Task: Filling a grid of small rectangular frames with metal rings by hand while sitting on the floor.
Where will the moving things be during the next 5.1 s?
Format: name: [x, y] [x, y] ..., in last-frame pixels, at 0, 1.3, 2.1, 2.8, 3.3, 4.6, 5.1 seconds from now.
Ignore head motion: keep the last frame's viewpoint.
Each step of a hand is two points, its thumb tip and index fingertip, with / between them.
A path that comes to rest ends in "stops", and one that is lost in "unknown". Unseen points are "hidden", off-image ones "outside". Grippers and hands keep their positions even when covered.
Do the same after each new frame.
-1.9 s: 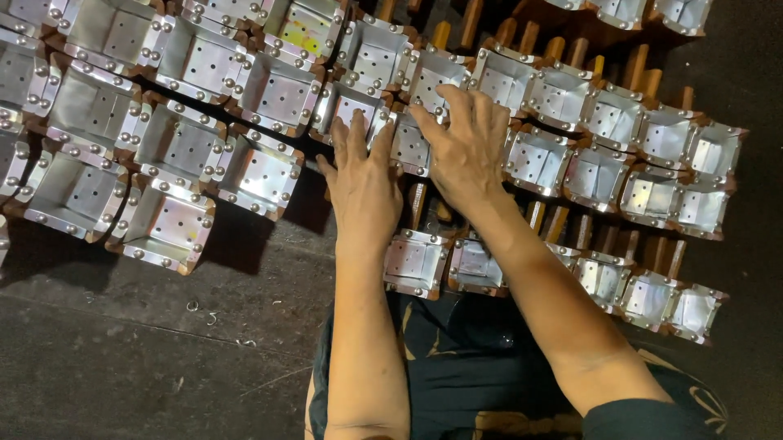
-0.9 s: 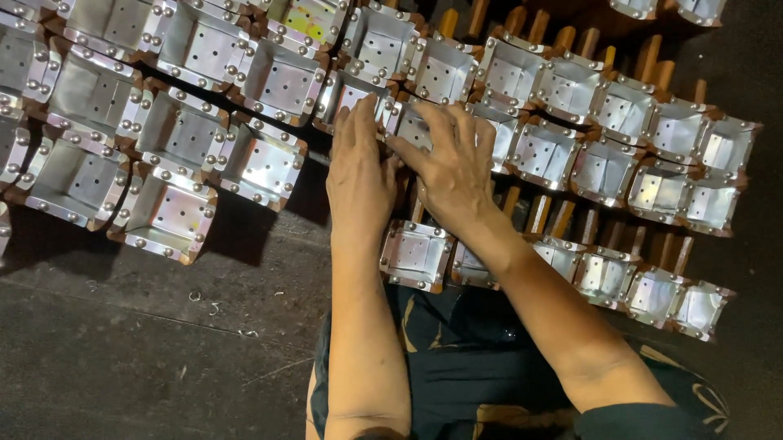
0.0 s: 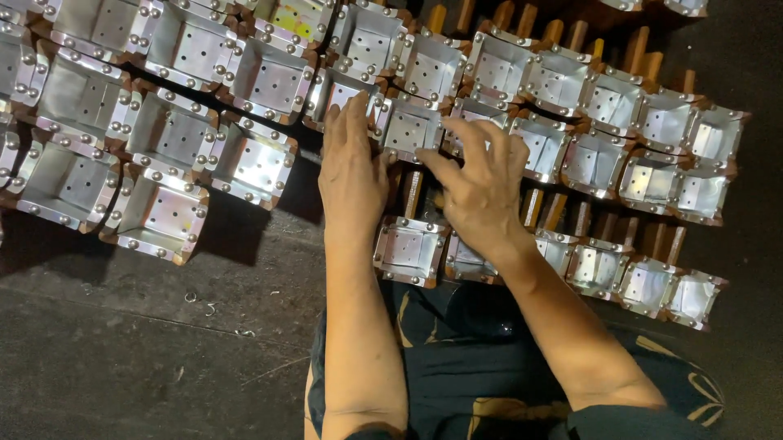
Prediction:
left hand: [385, 161]/[360, 95] [382, 158]/[364, 94] [371, 148]/[359, 129] [374, 166]/[360, 132] [367, 164]/[359, 137] [365, 185]/[354, 151] [363, 187]/[354, 159]
right hand: [458, 160]/[425, 156] [470, 158]/[441, 140] [529, 307]/[510, 304] [536, 343]/[518, 323] [559, 352]/[553, 333] [414, 135]/[377, 123] [389, 136]/[356, 132]

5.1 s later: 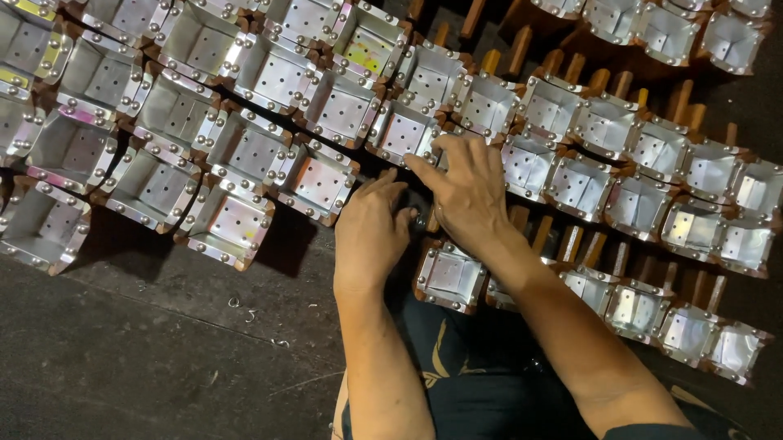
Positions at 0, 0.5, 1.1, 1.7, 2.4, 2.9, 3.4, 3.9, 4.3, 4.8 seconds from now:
left hand: [412, 213]/[404, 186] [406, 215]/[401, 192] [408, 214]/[399, 189] [410, 209]/[400, 181] [412, 204]/[394, 162] [411, 204]/[393, 162] [405, 200]/[389, 158] [407, 199]/[389, 158] [412, 201]/[390, 160] [407, 196]/[387, 157]
right hand: [442, 168]/[411, 162] [414, 159]/[390, 155] [410, 140]/[375, 133] [420, 123]/[399, 126] [462, 124]/[420, 107] [466, 116]/[434, 107] [454, 105]/[414, 93] [477, 80]/[442, 57] [481, 107]/[453, 108] [489, 104]/[458, 79]

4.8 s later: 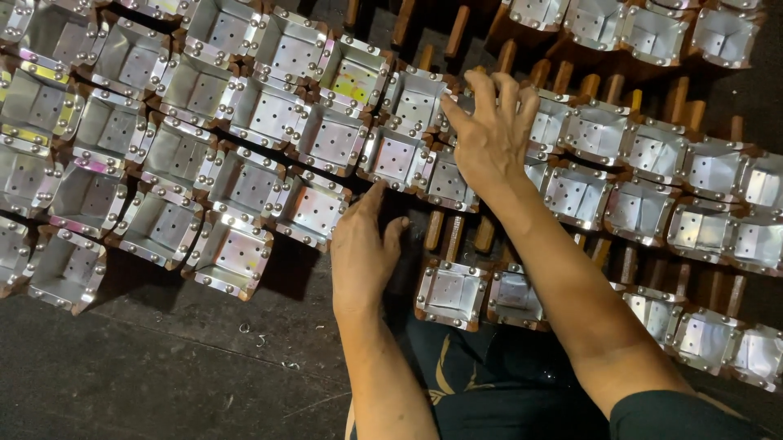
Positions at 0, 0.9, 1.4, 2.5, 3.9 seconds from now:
translucent blue bowl: [525, 356] [525, 356] [525, 356] [525, 356] [495, 381]
left hand: [400, 218]/[379, 181] [403, 219]/[380, 183] [402, 219]/[381, 181] [409, 247]/[391, 213] outside
right hand: [477, 121]/[444, 100] [462, 93]/[416, 69] [442, 96]/[399, 81] [597, 373]/[592, 350] [569, 403]/[567, 374]

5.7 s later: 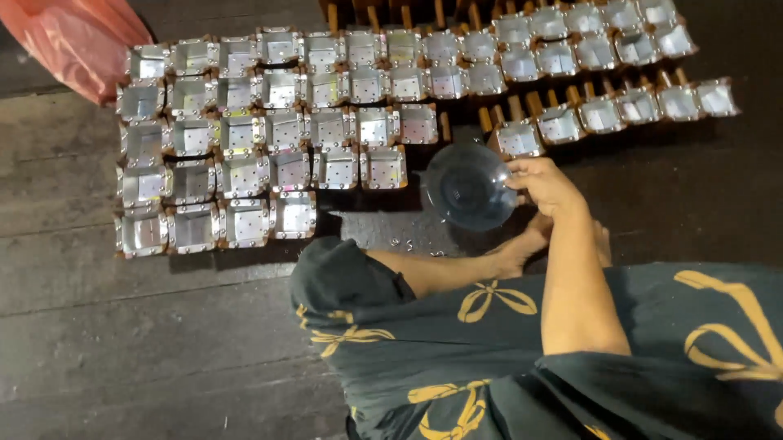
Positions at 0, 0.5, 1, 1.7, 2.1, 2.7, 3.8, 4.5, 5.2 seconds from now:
translucent blue bowl: [471, 187] [459, 207] [451, 198] [453, 193] [444, 175] stops
right hand: [502, 182]/[499, 168] [484, 208]/[490, 197] [479, 200]/[472, 189] [476, 201]/[477, 196] [481, 176]/[469, 163] [456, 111]/[437, 106] [427, 99]/[408, 101] [421, 124]/[400, 119] [433, 125]/[410, 123]

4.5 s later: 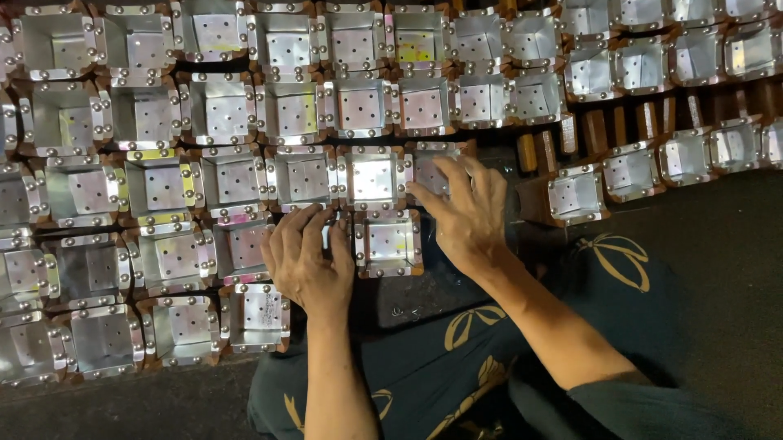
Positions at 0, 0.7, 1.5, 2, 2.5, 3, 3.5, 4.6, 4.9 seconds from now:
right hand: [444, 193]/[413, 186] [466, 209]/[431, 200] [473, 158]/[448, 151] [515, 238]/[508, 250] [498, 264]/[502, 267] [488, 131]/[462, 112] [486, 137]/[455, 132] [432, 126]/[401, 119] [436, 115]/[404, 106]

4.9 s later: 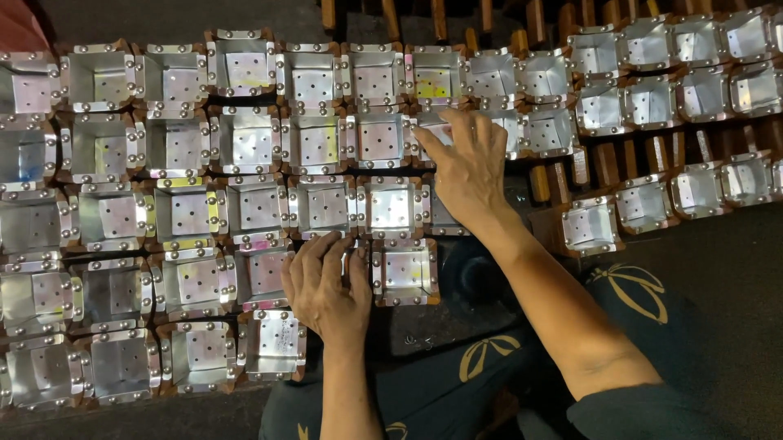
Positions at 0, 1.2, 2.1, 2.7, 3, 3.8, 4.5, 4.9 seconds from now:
right hand: [451, 148]/[420, 139] [467, 122]/[435, 112] [525, 297]/[520, 302] [498, 134]/[476, 107] [483, 123]/[449, 95] [495, 103]/[470, 76] [500, 91]/[463, 61] [481, 75]/[448, 44]

